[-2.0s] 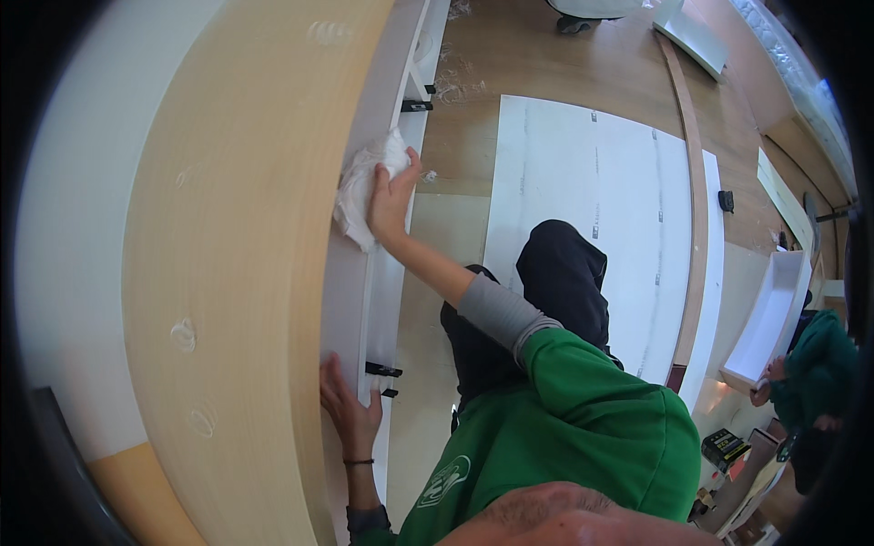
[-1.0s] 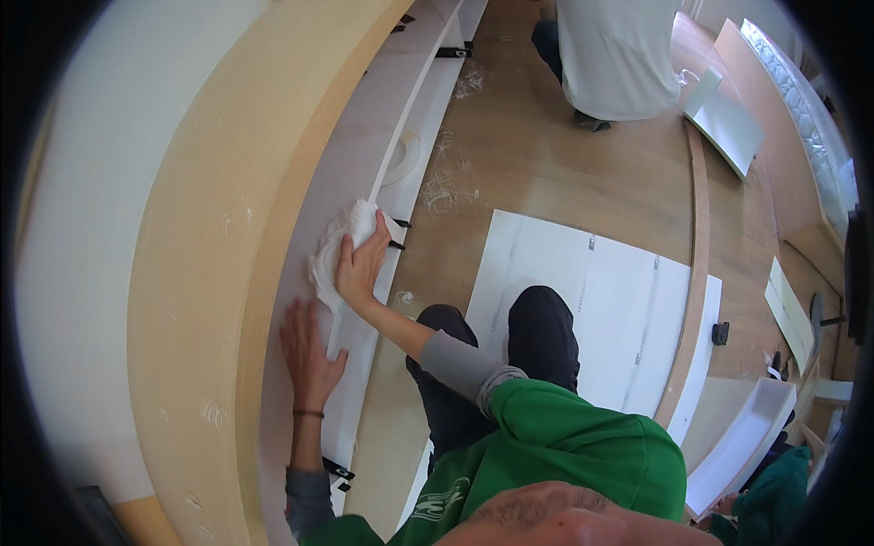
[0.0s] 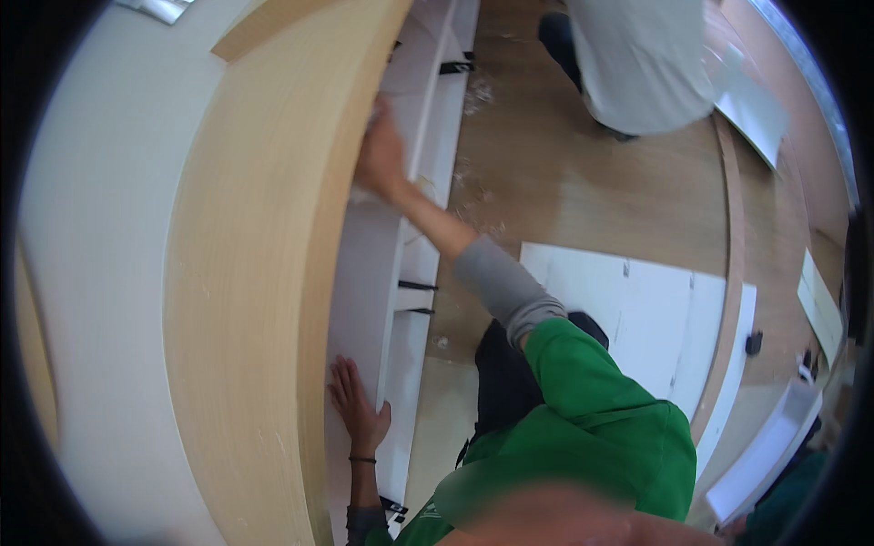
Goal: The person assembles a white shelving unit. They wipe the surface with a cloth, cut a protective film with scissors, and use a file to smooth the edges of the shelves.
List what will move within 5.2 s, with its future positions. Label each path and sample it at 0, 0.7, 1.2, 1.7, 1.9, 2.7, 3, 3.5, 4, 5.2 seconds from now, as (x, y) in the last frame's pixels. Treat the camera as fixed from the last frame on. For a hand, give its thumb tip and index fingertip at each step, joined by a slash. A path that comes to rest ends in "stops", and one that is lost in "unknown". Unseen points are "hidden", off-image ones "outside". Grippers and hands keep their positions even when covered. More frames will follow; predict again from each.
white cloth: (366, 153) (353, 256) (353, 256) hidden hidden hidden hidden hidden hidden hidden
left hand: (382, 403)/(347, 360) (361, 368)/(336, 332) (583, 350)/(589, 299) (685, 407)/(715, 388) (684, 445)/(705, 438) (644, 545)/(650, 542) (630, 545)/(639, 545) (617, 534)/(628, 543) outside/(633, 544) (651, 542)/(660, 536)
right hand: (346, 133)/(368, 98) (626, 471)/(629, 473) (509, 481)/(523, 494) (519, 464)/(519, 482) (510, 488)/(502, 497) outside outside (507, 536)/(494, 545) (507, 543)/(497, 544) outside

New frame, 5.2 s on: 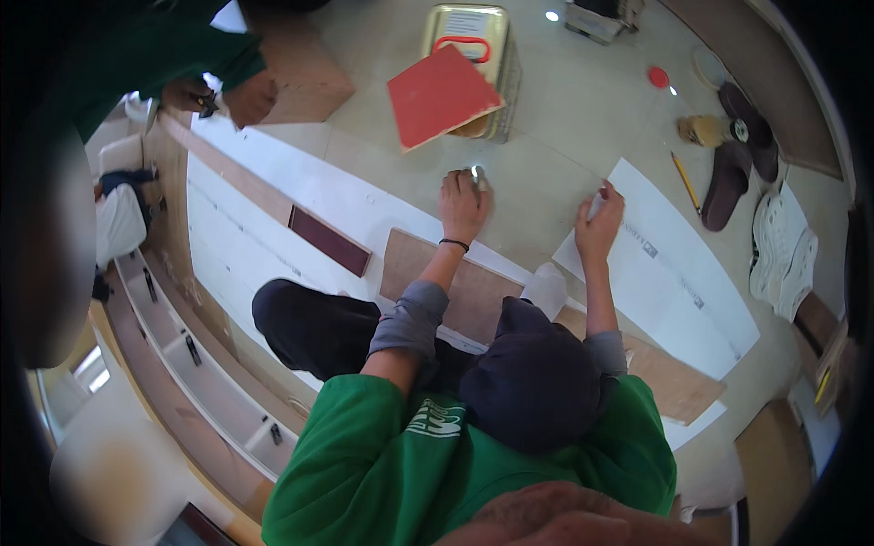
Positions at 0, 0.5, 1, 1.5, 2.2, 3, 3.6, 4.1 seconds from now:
metal can with red card on top: (464, 79) (468, 78) (461, 61) stops
metal file with black and yellow handle: outside outside outside outside outside outside hidden (791, 196)
left hand: (488, 190)/(465, 171) (508, 131)/(445, 118) (501, 151)/(450, 146) outside outside (467, 14)/outside (452, 5)/(436, 1) (315, 253)/(251, 204)
right hand: (588, 199)/(602, 180) (619, 117)/(634, 97) (626, 83)/(637, 73) (614, 94)/(623, 85) (623, 125)/(634, 119) outside outside (771, 179)/(796, 144)

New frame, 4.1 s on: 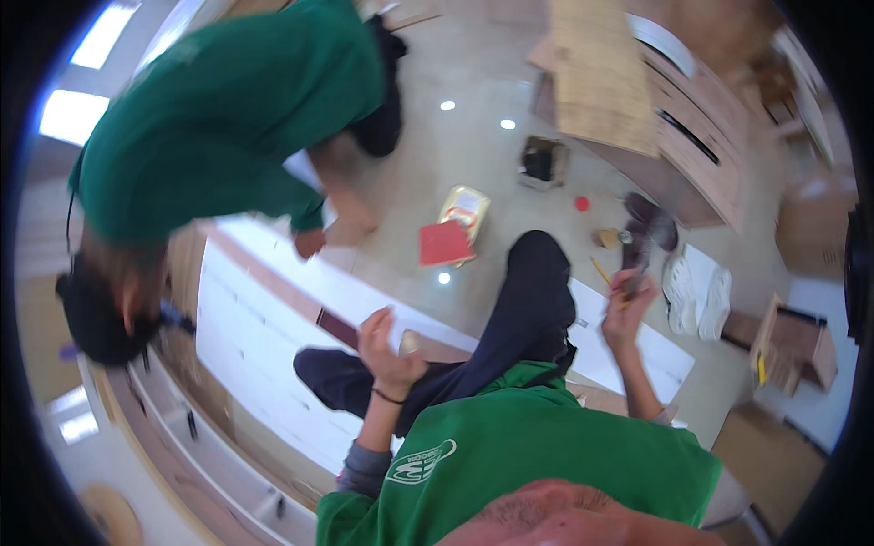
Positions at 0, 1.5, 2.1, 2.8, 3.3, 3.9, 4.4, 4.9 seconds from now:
metal file with black and yellow handle: (630, 287) (361, 535) (374, 539) outside outside outside outside outside
left hand: (417, 336)/(390, 313) (494, 486)/(495, 500) (503, 489)/(508, 497) (554, 495)/(552, 501) (554, 490)/(552, 499) outside outside outside
right hand: (615, 283)/(634, 260) (358, 516)/(349, 506) (364, 511)/(358, 512) outside outside outside outside outside

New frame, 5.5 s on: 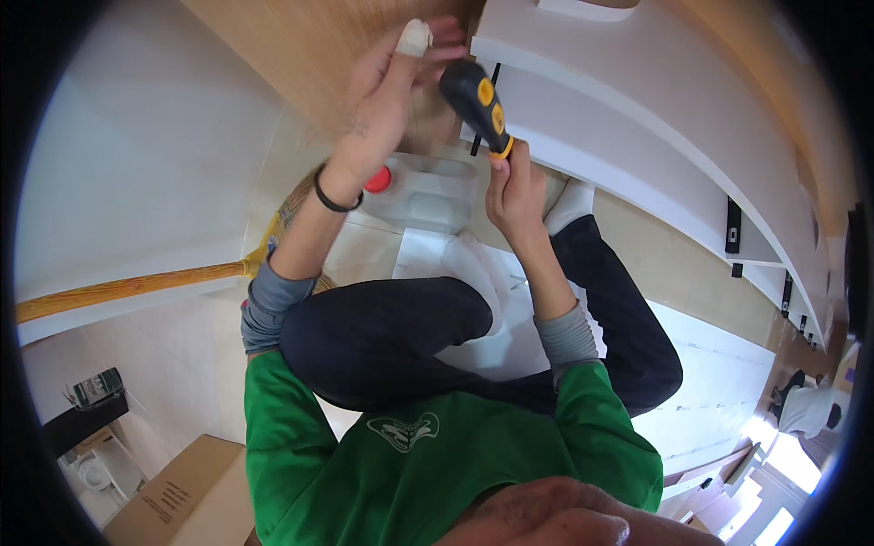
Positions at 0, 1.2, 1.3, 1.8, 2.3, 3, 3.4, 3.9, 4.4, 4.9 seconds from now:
metal file with black and yellow handle: (501, 150) (521, 152) (514, 159) (506, 137) (534, 161) (570, 165) (591, 174) (626, 187) (651, 207) (683, 221)
left hand: (421, 32)/(451, 27) (456, 56)/(478, 29) (467, 58)/(487, 33) (453, 55)/(477, 39) (458, 59)/(482, 40) (523, 127)/(566, 96) (540, 134)/(597, 103) (582, 131)/(627, 100) (638, 136)/(679, 126) (642, 121)/(691, 122)
right hand: (483, 154)/(493, 145) (498, 152)/(507, 139) (495, 155)/(507, 142) (477, 141)/(492, 136) (513, 149)/(515, 152) (553, 158)/(550, 154) (582, 172)/(571, 167) (618, 181)/(603, 175) (647, 199)/(632, 191) (684, 215)/(672, 203)

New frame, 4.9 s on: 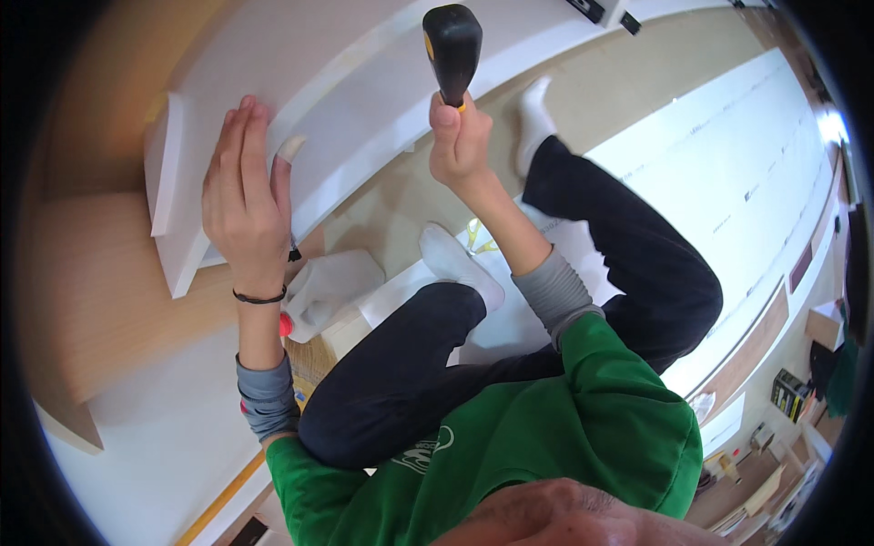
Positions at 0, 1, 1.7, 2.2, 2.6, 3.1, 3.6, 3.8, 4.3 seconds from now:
metal file with black and yellow handle: (453, 101) (459, 29) outside outside (533, 7) (575, 29) (578, 2) (594, 1) outside
left hand: (273, 147)/(265, 100) (361, 29)/outside outside outside outside outside outside outside outside
right hand: (431, 106)/(429, 101) (447, 21)/(439, 5) (466, 7)/outside (508, 3)/outside (520, 4)/outside (582, 21)/(547, 33) (587, 1)/(553, 15) (608, 5)/(564, 18) outside/(593, 3)

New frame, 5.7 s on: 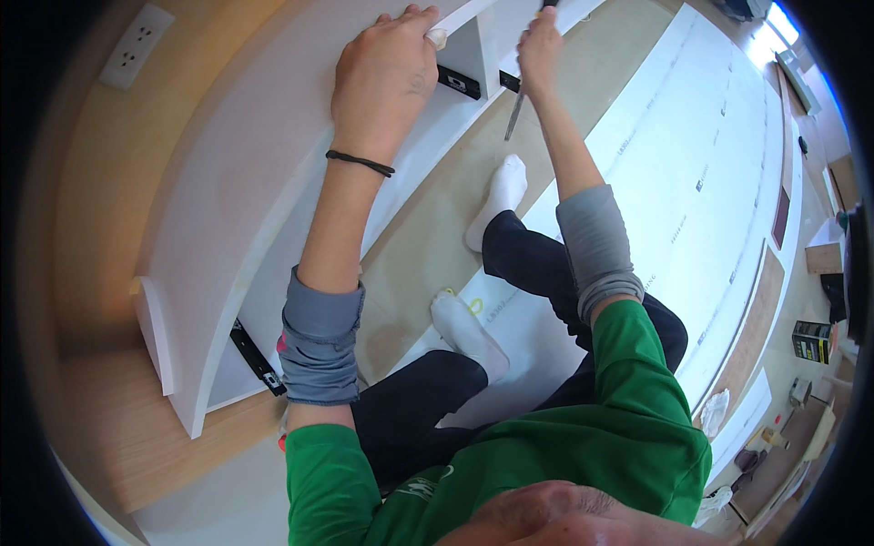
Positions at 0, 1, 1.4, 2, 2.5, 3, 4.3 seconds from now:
metal file with black and yellow handle: (530, 66) (581, 44) (580, 49) (579, 37) (588, 26) (568, 31) (441, 131)
left hand: (425, 36)/(427, 17) (426, 35)/(435, 12) (421, 38)/(439, 17) (437, 31)/(448, 19) (369, 110)/(355, 52) (343, 114)/(343, 60) (369, 106)/(361, 69)
right hand: (543, 10)/(526, 31) outside outside/(568, 7) outside outside outside (416, 55)/(435, 64)

